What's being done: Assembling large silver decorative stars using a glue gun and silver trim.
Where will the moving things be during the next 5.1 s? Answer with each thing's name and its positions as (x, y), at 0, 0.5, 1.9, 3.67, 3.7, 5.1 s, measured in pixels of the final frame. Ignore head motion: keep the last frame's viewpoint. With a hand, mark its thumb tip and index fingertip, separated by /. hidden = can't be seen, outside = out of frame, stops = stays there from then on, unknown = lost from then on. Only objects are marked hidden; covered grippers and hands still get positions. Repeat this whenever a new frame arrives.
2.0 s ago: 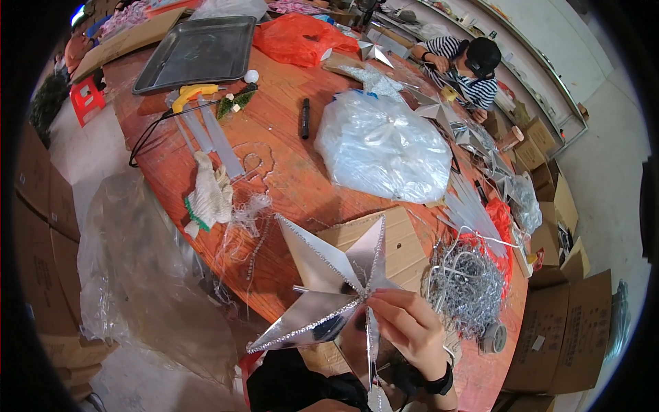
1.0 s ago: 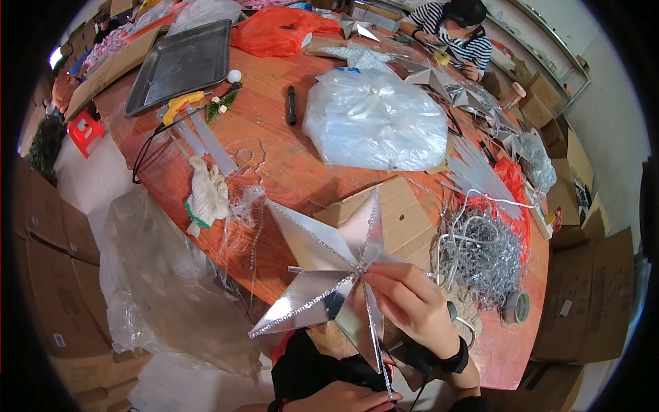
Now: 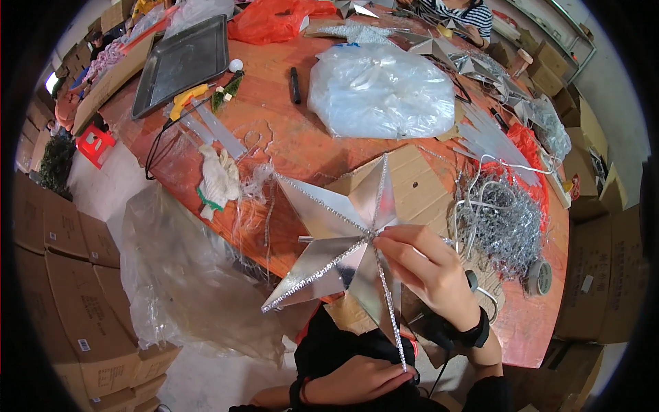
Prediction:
left hand: (402, 381)/(410, 371) (400, 381)/(410, 371) (389, 373)/(401, 363) (347, 346)/(351, 333) (337, 345)/(339, 332) (367, 306)/(375, 296)
right hand: (394, 263)/(386, 244) (393, 266)/(385, 244) (393, 264)/(386, 241) (467, 293)/(482, 286) (471, 297)/(485, 292) (529, 298)/(512, 312)

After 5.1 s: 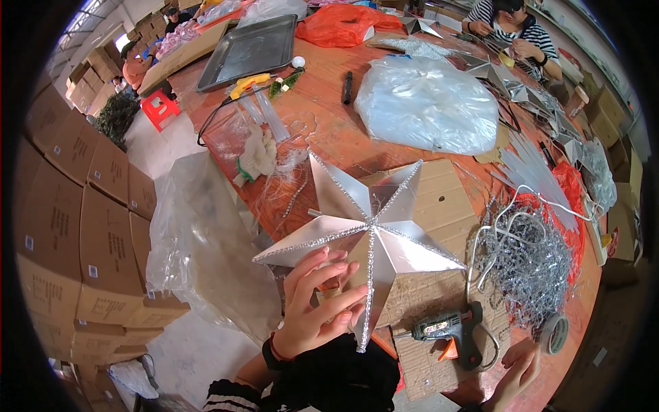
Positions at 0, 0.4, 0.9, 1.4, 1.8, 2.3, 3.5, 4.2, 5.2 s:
left hand: (356, 302)/(364, 292) (355, 303)/(367, 296) (348, 300)/(343, 296) (283, 278)/(272, 281) (265, 274)/(257, 276) (260, 258)/(257, 259) (253, 236)/(265, 246) (262, 239)/(260, 242) (265, 242)/(282, 259)
right hand: (533, 349)/(512, 361) (536, 347)/(514, 359) (526, 339)/(514, 346) (519, 330)/(519, 331) (527, 325)/(526, 324) (527, 329)/(531, 318) (535, 333)/(531, 325) (537, 329)/(541, 317) (532, 329)/(539, 316)

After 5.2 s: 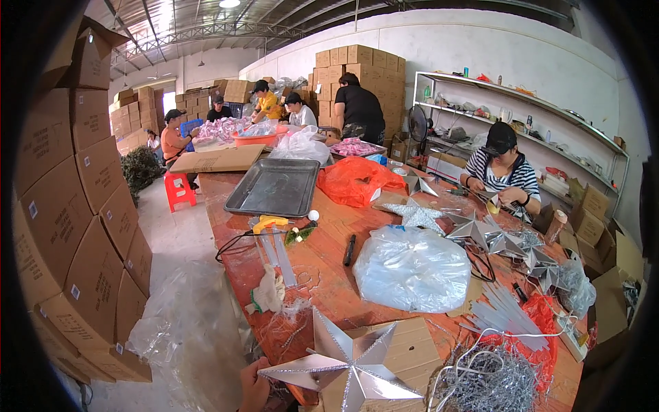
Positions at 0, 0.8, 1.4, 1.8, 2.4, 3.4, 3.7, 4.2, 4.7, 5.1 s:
silver star with glitter trim: (351, 366) (351, 366) (353, 365) (352, 364) (311, 333) (364, 272) (361, 274) (352, 280) (343, 283) (299, 240)
left hand: (261, 360)/(272, 376) (265, 363)/(266, 365) (276, 377)/(274, 363) (285, 379)/(280, 360) (235, 332)/(227, 323) (314, 301)/(308, 294) (311, 299)/(303, 291) (314, 316)/(305, 304) (314, 317)/(313, 309) (266, 269)/(266, 262)

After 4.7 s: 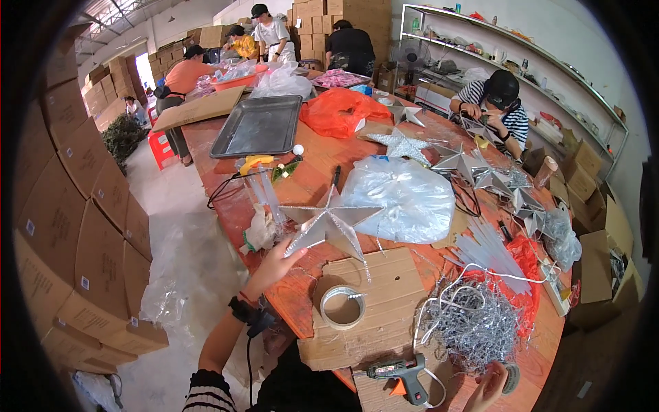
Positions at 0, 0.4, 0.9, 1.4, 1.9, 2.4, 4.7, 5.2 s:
silver star with glitter trim: (327, 215) (281, 178) (292, 188) (294, 189) (288, 192) stops
large clear plastic bag: (196, 283) (196, 283) (196, 283) (196, 283) (196, 283) (202, 300) (183, 294) (190, 286)
left hand: (303, 251)/(302, 243) (253, 210)/(253, 202) (281, 213)/(272, 213) (283, 217)/(272, 204) (258, 216)/(254, 205) (167, 315)/(165, 310) (171, 294)/(174, 287) (197, 281)/(190, 270)
right hand: (487, 373)/(494, 364) (448, 407)/(450, 400) (378, 379)/(373, 371) (358, 372)/(354, 364) (364, 380)/(361, 372) (465, 343)/(467, 333) (470, 350)/(472, 340) (468, 352)/(471, 342)

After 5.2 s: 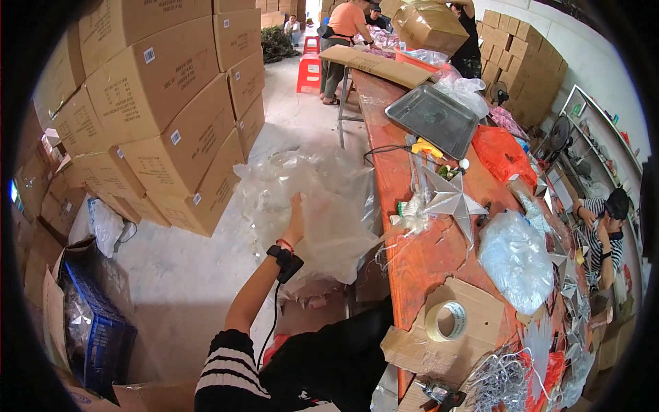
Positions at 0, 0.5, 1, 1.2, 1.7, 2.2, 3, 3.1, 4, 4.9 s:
large clear plastic bag: (309, 211) (311, 227) (305, 233) (303, 234) (316, 231) (306, 229) (311, 226) (313, 226) (319, 219) (316, 219)
left hand: (315, 210)/(314, 197) (203, 169)/(197, 158) (258, 247)/(248, 249) (254, 251)/(256, 262) (270, 219)/(281, 213) (293, 232)/(298, 221) (300, 260)/(303, 250) (300, 263)/(302, 253) (332, 238)/(334, 229) (270, 242)/(267, 232)
right hand: outside/(501, 407) (494, 411)/(497, 406) outside/(492, 410) (492, 409)/(491, 407) outside/(489, 407) (487, 406)/(488, 399) (486, 406)/(487, 400) (487, 404)/(488, 398) outside/(475, 399) (474, 401)/(468, 402)

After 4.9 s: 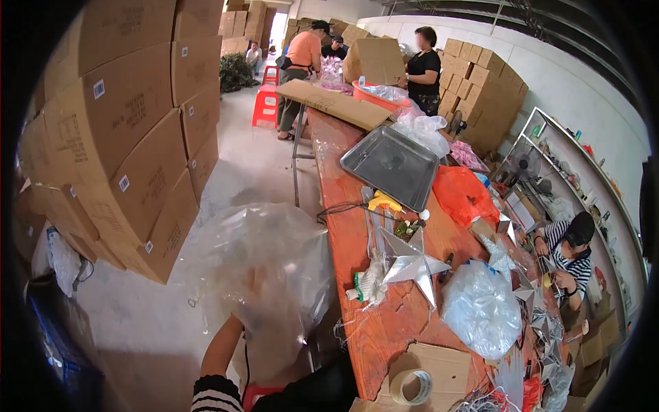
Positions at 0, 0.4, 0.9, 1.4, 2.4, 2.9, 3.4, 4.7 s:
plain silver star: hidden hidden hidden hidden hidden (148, 322) hidden (426, 356)
large clear plastic bag: (263, 283) (263, 276) (264, 267) (260, 267) (260, 270) (251, 283) stops
left hand: (217, 311)/(214, 300) (199, 278)/(196, 265) (210, 252)/(207, 238) (196, 263)/(192, 251) (162, 281)/(157, 270) (110, 327)/(103, 310) unknown

